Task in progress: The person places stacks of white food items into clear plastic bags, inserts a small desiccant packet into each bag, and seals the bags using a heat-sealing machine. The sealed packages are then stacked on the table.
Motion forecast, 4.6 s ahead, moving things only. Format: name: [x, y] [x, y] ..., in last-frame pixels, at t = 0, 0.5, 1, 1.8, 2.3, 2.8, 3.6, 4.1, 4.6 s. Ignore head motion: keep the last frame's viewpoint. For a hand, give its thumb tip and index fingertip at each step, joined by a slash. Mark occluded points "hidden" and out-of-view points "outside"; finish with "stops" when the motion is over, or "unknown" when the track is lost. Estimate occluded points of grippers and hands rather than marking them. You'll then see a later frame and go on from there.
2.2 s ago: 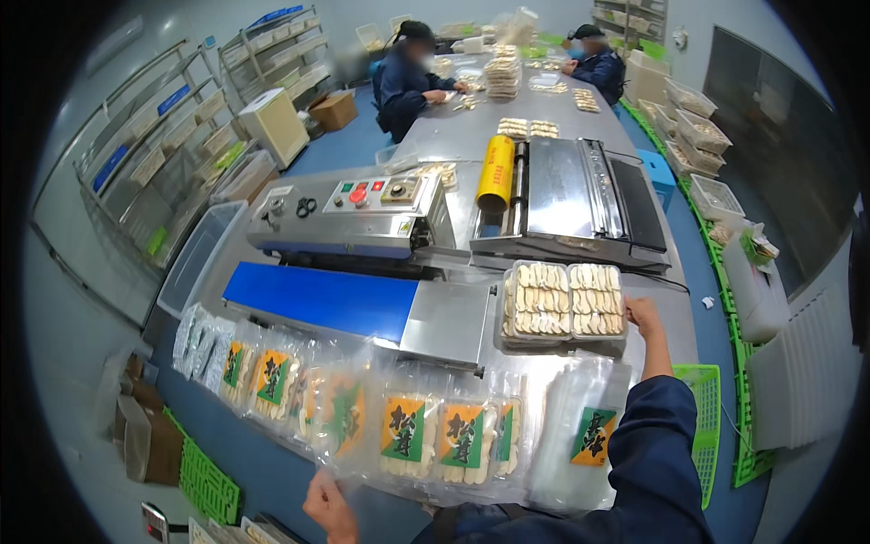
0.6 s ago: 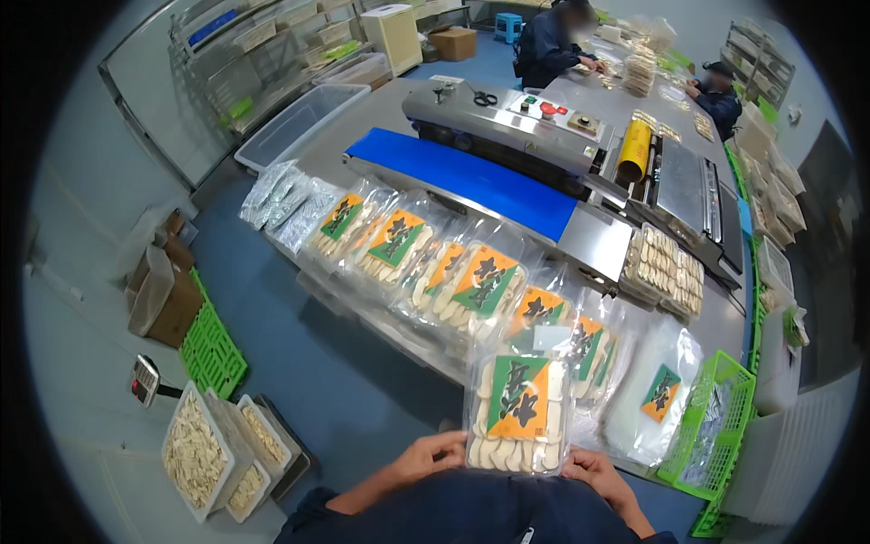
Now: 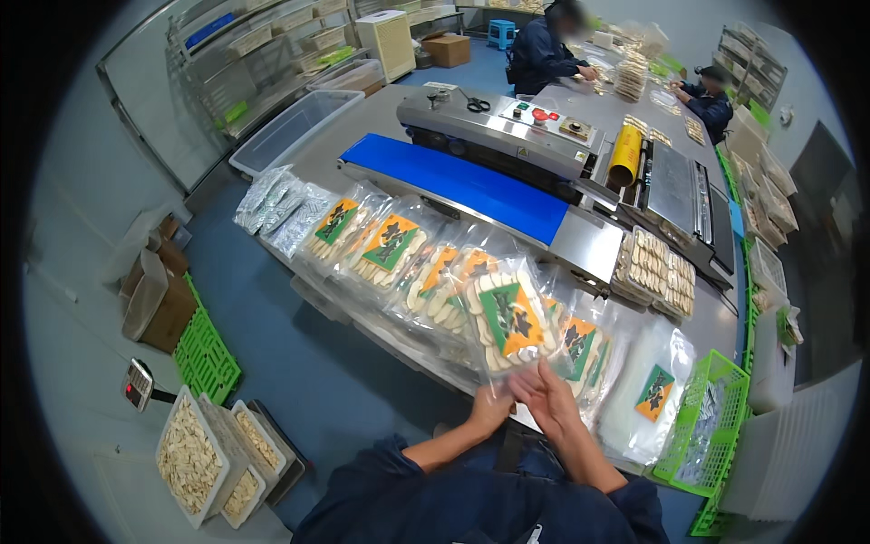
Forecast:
clear bag with orange-green label: [511, 321] [537, 400] [543, 413] [581, 414] [576, 379] [568, 383] [577, 388] stops
tray of white slices: [511, 322] [525, 399] [533, 415] [574, 412] [566, 380] [558, 386] [565, 391] stops
left hand: [519, 392]/[518, 392] [456, 352]/[476, 337] [493, 373]/[514, 369] [540, 359]/[562, 357] [527, 355]/[543, 353] [515, 364]/[529, 361] [525, 364]/[536, 360] [530, 366]/[538, 363] [531, 361]/[542, 359]
right hand: [545, 361]/[525, 365] [599, 421]/[585, 416] [683, 420]/[684, 425] [693, 390]/[682, 384] [716, 399]/[715, 399] [708, 395]/[708, 395] [713, 404]/[712, 408] [715, 410]/[718, 408] [726, 415]/[729, 415]

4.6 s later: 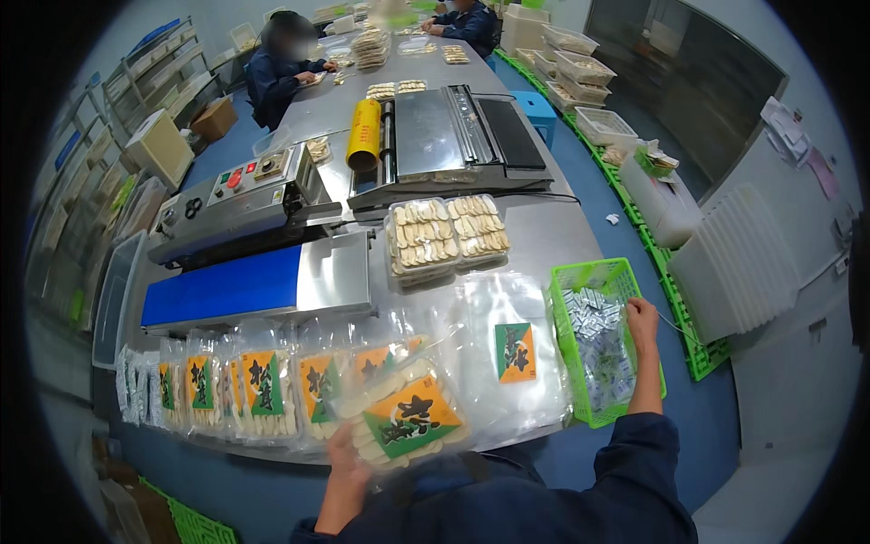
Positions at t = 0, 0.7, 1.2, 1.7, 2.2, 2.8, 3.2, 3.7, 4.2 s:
clear bag with orange-green label: [409, 418] [388, 422] [279, 416] [214, 382] stops
clear bag with orange-green label: [513, 352] [513, 352] [513, 352] [512, 350] [430, 345] [354, 392] [273, 384] [265, 397] [281, 396]
tray of white slices: [406, 420] [383, 427] [279, 423] [216, 391] stops
tray of white slices: [423, 233] [423, 233] [423, 233] [423, 233] [423, 233] [423, 233] [432, 235] [360, 476] [374, 472]
small desiccant packet: [631, 305] [449, 370] hidden hidden hidden hidden hidden hidden hidden
left hand: [345, 421]/[363, 406] [332, 432]/[354, 420] [254, 446]/[275, 420] [222, 434]/[201, 440] [434, 415]/[440, 418] [321, 432]/[322, 425] [273, 454]/[269, 446] [283, 420]/[275, 426] [313, 473]/[298, 461]
right hand: [627, 305]/[630, 301] [463, 371]/[470, 372] [341, 338]/[332, 321] [519, 384]/[531, 376] [434, 385]/[440, 387] [442, 283]/[444, 275] [465, 219]/[471, 225] [348, 412]/[356, 421] [393, 411]/[394, 420]

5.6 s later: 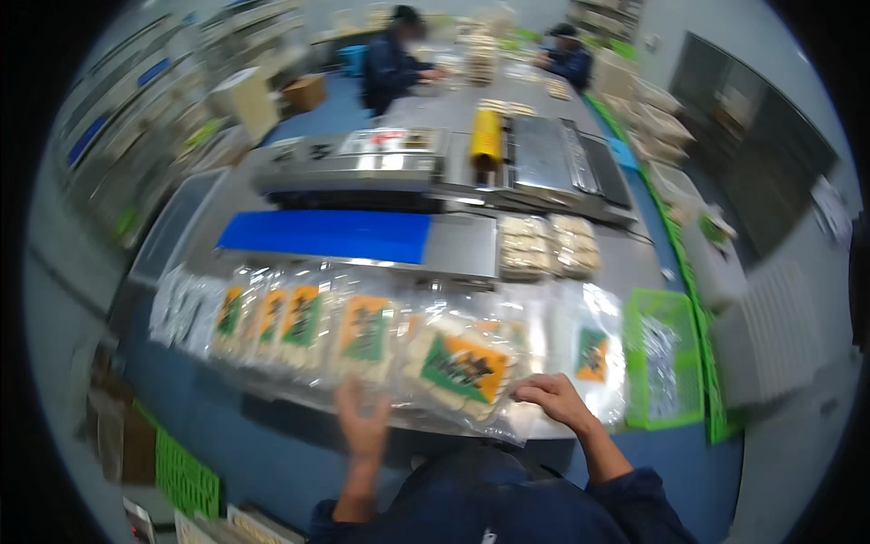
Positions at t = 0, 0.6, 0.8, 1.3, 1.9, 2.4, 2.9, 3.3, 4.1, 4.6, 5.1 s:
clear bag with orange-green label: [464, 367] [461, 428] [455, 416] [479, 396] [474, 396] [501, 395] [514, 395] [525, 419] [505, 388] [455, 351] [466, 345]
clear bag with orange-green label: [591, 355] [591, 355] [591, 355] [591, 355] [591, 355] [591, 355] [591, 355] [591, 355] [591, 355] [590, 357] [533, 325]
tray of white slices: [459, 367] [462, 430] [455, 418] [479, 397] [473, 398] [500, 396] [512, 394] [524, 416] [503, 392] [451, 360] [465, 353]
small desiccant packet: hidden hidden hidden hidden [661, 311] [575, 348] hidden hidden hidden hidden hidden
left hand: [385, 400]/[355, 378] [417, 406]/[436, 397] [413, 391]/[429, 373] [431, 371]/[456, 362] [420, 382]/[442, 372] [454, 370]/[478, 358] [467, 360]/[489, 353] [486, 375]/[507, 372] [458, 378]/[484, 376] [440, 392]/[457, 407] [527, 376]/[527, 383]
right hand: [522, 393]/[514, 390] [643, 329]/[646, 332] [636, 326]/[639, 328] [650, 323]/[651, 322] [661, 314]/[660, 315] [588, 347]/[584, 343] [592, 357]/[572, 371] [667, 349]/[666, 355] [547, 356]/[539, 353] [587, 388]/[594, 390] [537, 353]/[543, 350]

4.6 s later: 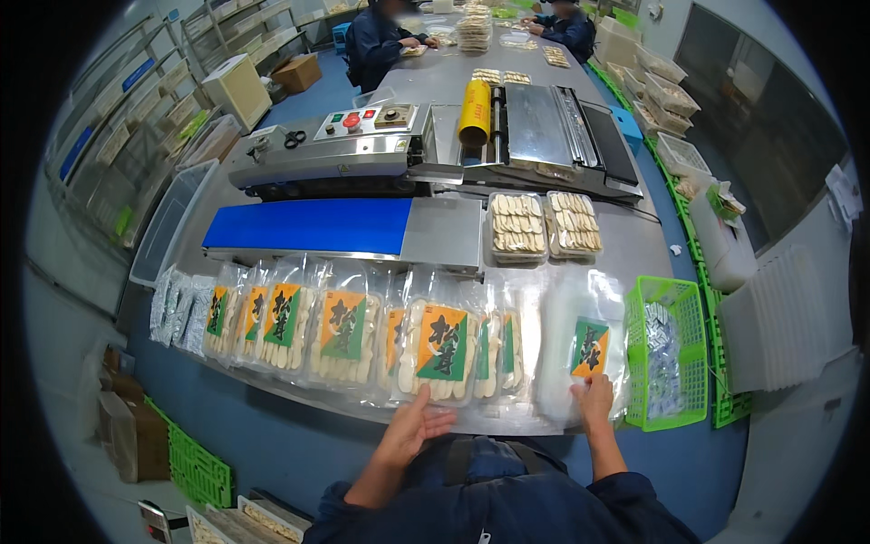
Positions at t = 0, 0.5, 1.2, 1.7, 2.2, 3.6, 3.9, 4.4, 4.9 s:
clear bag with orange-green label: [589, 348] [518, 325] [416, 330] [363, 326] [353, 331] [327, 347] [326, 344] [373, 402] [430, 434]
tray of white slices: [572, 222] [572, 222] [572, 222] [596, 219] [428, 421] [338, 360] [330, 350] [366, 400] [424, 432]
left hand: [424, 388]/[444, 402] [512, 378]/[513, 384] [363, 375]/[361, 367] [343, 398]/[334, 389] [356, 366]/[348, 371] [382, 393]/[388, 393] [384, 392]/[386, 386] [298, 409]/[303, 385] [360, 417]/[385, 396]
right hand: [585, 381]/[591, 383] [522, 355]/[528, 353] [607, 233]/[608, 233] [619, 215]/[619, 218] [447, 364]/[444, 371] [386, 376]/[381, 385] [376, 374]/[374, 379] [441, 397]/[427, 391] [665, 344]/[671, 341]

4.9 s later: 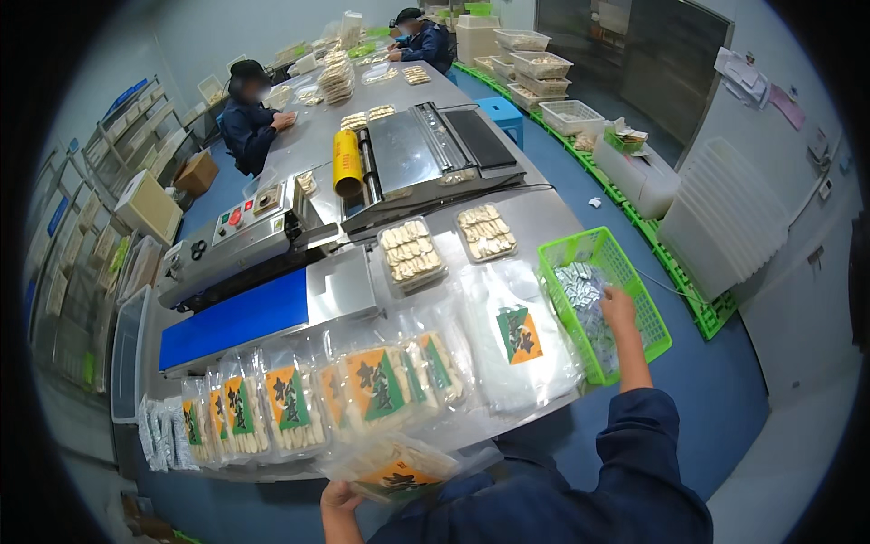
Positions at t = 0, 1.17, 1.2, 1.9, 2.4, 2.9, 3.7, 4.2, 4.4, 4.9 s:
clear bag with orange-green label: [396, 469] [461, 391] [463, 391] [446, 398] [409, 393] [298, 408] [300, 398] stops
clear bag with orange-green label: [518, 335] [518, 335] [518, 335] [518, 335] [518, 335] [518, 335] [445, 335] [412, 344] [377, 386] [320, 414]
tray of white slices: [393, 469] [454, 395] [456, 395] [440, 406] [408, 403] [304, 419] [304, 407] stops
left hand: [332, 476]/[349, 451] [398, 402]/[415, 383] [396, 403]/[417, 383] [384, 420]/[400, 404] [372, 423]/[394, 406] [297, 447]/[312, 429] [436, 378]/[440, 394] [370, 400]/[369, 378] [332, 411]/[332, 401] [300, 463]/[299, 458]
right hand: [593, 295]/[599, 289] [544, 317]/[544, 313] [533, 326]/[532, 322] [582, 266]/[583, 265] [443, 350]/[451, 351] [488, 304]/[495, 309] [443, 361]/[453, 362] [453, 382]/[432, 370] [467, 268]/[466, 263] [513, 229]/[518, 234]

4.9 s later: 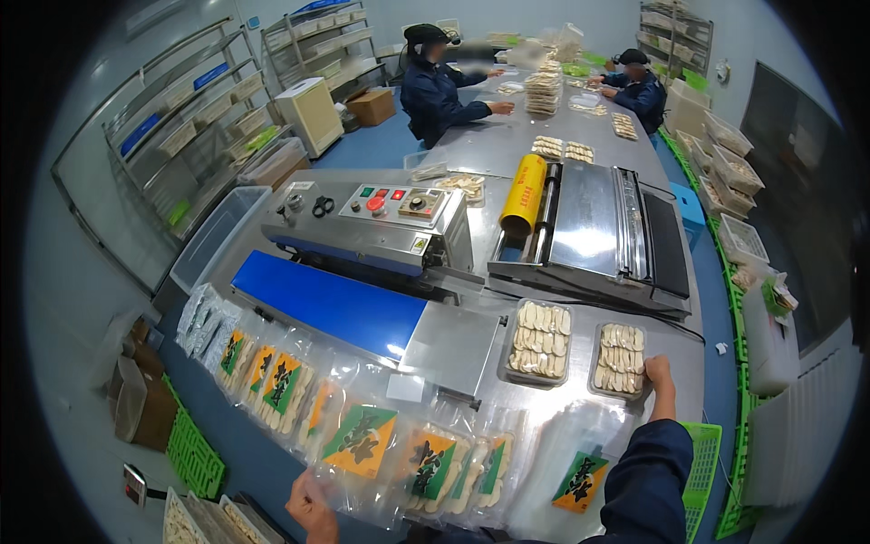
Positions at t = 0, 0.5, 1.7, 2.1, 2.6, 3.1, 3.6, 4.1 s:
clear bag with orange-green label: [360, 441] [366, 424] [400, 469] [395, 423] [394, 509] [424, 524] [489, 518] [490, 529]
tray of white slices: [620, 359] [500, 498] [382, 500] [382, 449] [378, 509] [417, 525] [480, 520] [481, 530]
left hand: [311, 477]/[313, 469] [334, 469]/[319, 468] outside/[345, 516] [397, 505]/[403, 506] [299, 491]/[308, 458] [362, 504]/[387, 492] [428, 494]/[457, 483] [435, 503]/[473, 494]
right hand: [649, 359]/[650, 365] [538, 462]/[534, 466] outside [413, 502]/[404, 500] outside/[439, 533] [638, 500]/[648, 496] [663, 522]/[662, 521] [626, 512]/[614, 509]

